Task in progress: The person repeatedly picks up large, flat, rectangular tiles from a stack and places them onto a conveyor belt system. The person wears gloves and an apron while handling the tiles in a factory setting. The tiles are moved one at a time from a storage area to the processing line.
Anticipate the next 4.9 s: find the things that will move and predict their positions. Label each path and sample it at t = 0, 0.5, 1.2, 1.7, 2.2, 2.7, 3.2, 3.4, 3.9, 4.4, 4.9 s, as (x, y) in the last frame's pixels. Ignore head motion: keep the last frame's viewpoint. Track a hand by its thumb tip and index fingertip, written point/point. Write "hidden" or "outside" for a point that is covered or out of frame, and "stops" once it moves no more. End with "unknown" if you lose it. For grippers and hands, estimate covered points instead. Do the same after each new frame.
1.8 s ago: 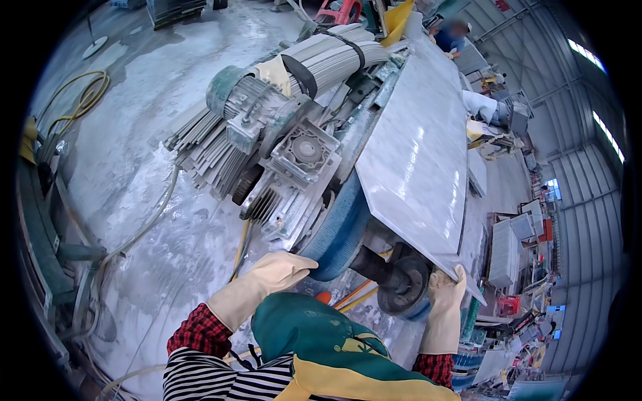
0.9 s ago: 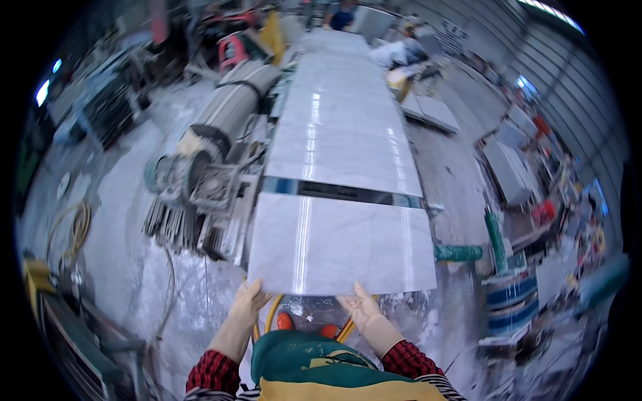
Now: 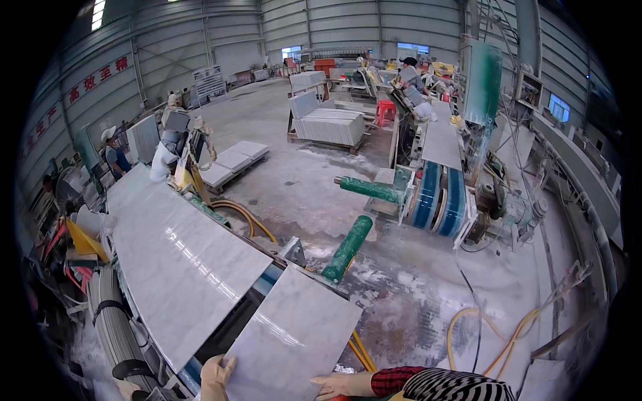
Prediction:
white marble tile: (292, 336) (296, 328) (392, 219) (433, 228) (428, 232) (430, 231) (432, 209) (434, 202) (438, 196) stops
left hand: (235, 362)/(223, 360) (227, 367)/(218, 371) (357, 225)/(350, 241) (401, 223)/(393, 239) (395, 227)/(387, 242) (385, 259)/(386, 269) (393, 228)/(392, 237) (399, 220)/(400, 228) (403, 217)/(406, 224) (404, 213)/(406, 221) (404, 209)/(406, 217)
right hand: outside/(315, 397) (319, 378)/(315, 377) (419, 230)/(415, 232) (455, 225)/(451, 233) (454, 280)/(444, 287) (455, 278)/(445, 286) (452, 251)/(445, 262) (458, 236)/(449, 247) (463, 223)/(457, 237) stops

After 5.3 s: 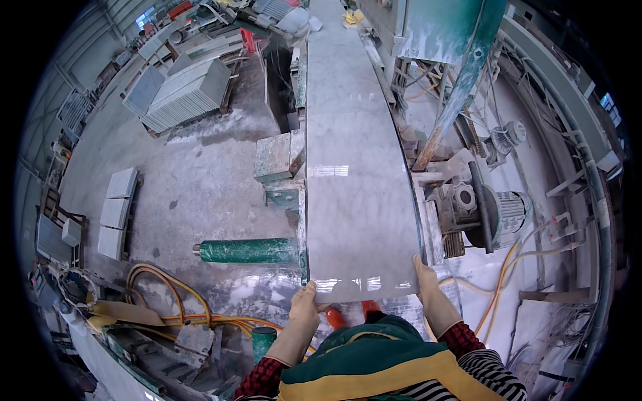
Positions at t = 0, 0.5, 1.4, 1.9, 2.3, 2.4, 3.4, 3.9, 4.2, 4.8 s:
white marble tile: (361, 206) (362, 212) (343, 259) hidden hidden hidden hidden hidden hidden hidden
left hand: (311, 281)/(319, 285) (310, 274)/(318, 277) (279, 302)/(290, 300) (261, 372)/(266, 363) outside outside outside outside outside outside
right hand: (415, 255)/(408, 262) (414, 248)/(406, 255) (349, 268)/(346, 254) (313, 243)/(304, 230) (299, 355)/(282, 353) (306, 383)/(290, 384) outside outside outside (304, 388)/(289, 387)

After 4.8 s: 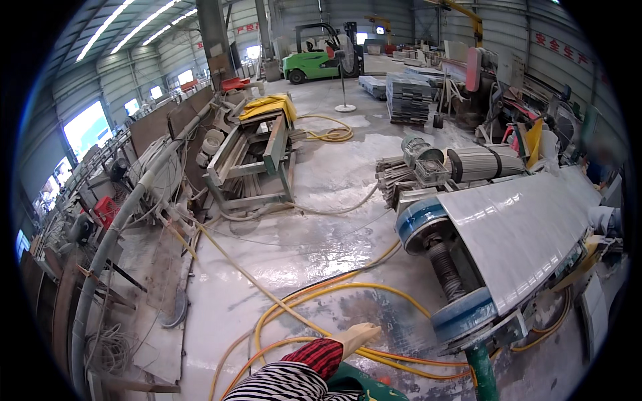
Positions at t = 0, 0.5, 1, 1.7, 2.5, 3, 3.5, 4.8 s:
left hand: (379, 328)/(378, 333) (344, 318)/(346, 323) (326, 310)/(327, 314) (361, 271)/(364, 278) (398, 241)/(395, 246) (403, 239)/(400, 241) (435, 228)/(444, 219) (469, 215)/(475, 207)
right hand: outside (473, 295)/(484, 281) (472, 282)/(482, 268) (491, 283)/(498, 277) (490, 281)/(498, 276) (489, 283)/(495, 277) (485, 289)/(491, 284) (491, 283)/(505, 278)

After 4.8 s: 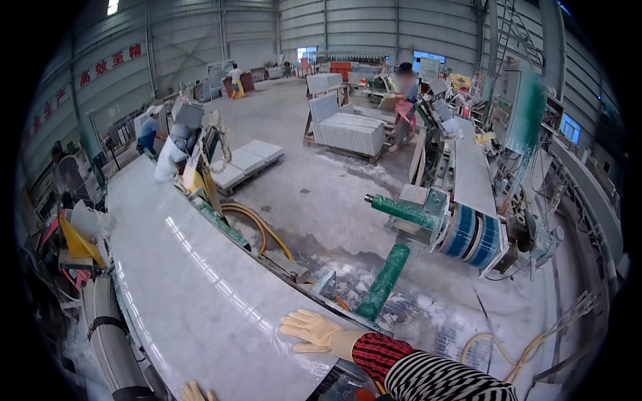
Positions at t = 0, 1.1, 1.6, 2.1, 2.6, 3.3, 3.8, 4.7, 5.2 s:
right hand: (299, 345)/(286, 329) (302, 333)/(295, 322) (303, 333)/(296, 322) (305, 333)/(298, 322) (307, 334)/(299, 323) (308, 336)/(301, 325) (312, 334)/(306, 322) (354, 348)/(348, 337) (357, 349)/(351, 338)

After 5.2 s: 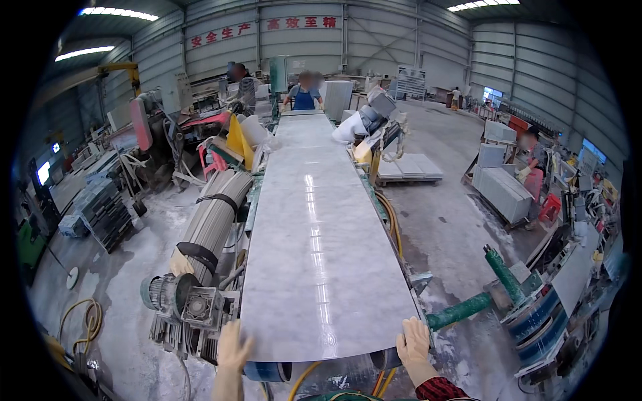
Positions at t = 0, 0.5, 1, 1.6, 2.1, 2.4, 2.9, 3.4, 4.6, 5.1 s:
white marble tile: (326, 316) (326, 316) (326, 316) (328, 322) (317, 326) (330, 306) (334, 305) (328, 313) (353, 310) (344, 327)
left hand: (244, 341)/(235, 327) (276, 340)/(265, 323) (276, 341)/(265, 324) (328, 366)/(333, 342) (306, 354)/(323, 339) (293, 340)/(315, 320) (285, 345)/(310, 319) (304, 340)/(327, 324) (352, 364)/(361, 346) (304, 374)/(312, 360)
right hand: (406, 336)/(410, 325) (402, 358)/(411, 341) (406, 361)/(411, 343) (416, 393)/(420, 388) (404, 397)/(405, 395) outside (391, 395)/(387, 397) (335, 350)/(324, 338) (380, 337)/(371, 345) (365, 361)/(363, 361)

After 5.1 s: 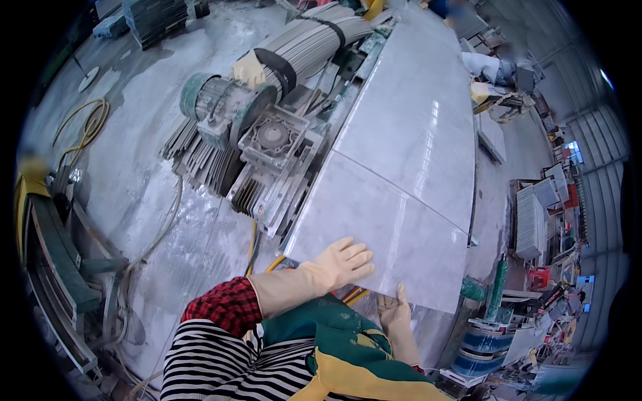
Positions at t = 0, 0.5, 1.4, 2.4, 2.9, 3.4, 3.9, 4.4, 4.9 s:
white marble tile: (381, 231) (397, 212) (382, 243) (409, 261) (477, 292) (472, 350) (469, 352) (474, 354) (490, 353)
left hand: (354, 275)/(373, 265) (411, 256)/(405, 252) (349, 287)/(363, 278) (371, 208)/(358, 187) (470, 261)/(456, 252) (476, 326)/(466, 319) (473, 326)/(464, 323) (484, 331)/(474, 327) (496, 333)/(491, 326)
right hand: (402, 286)/(394, 281) (467, 267)/(458, 262) (393, 295)/(388, 291) (359, 307)/(349, 286) (458, 324)/(455, 317) (469, 366)/(464, 365) (444, 379)/(444, 372) (438, 380)/(433, 374) (461, 377)/(455, 373)

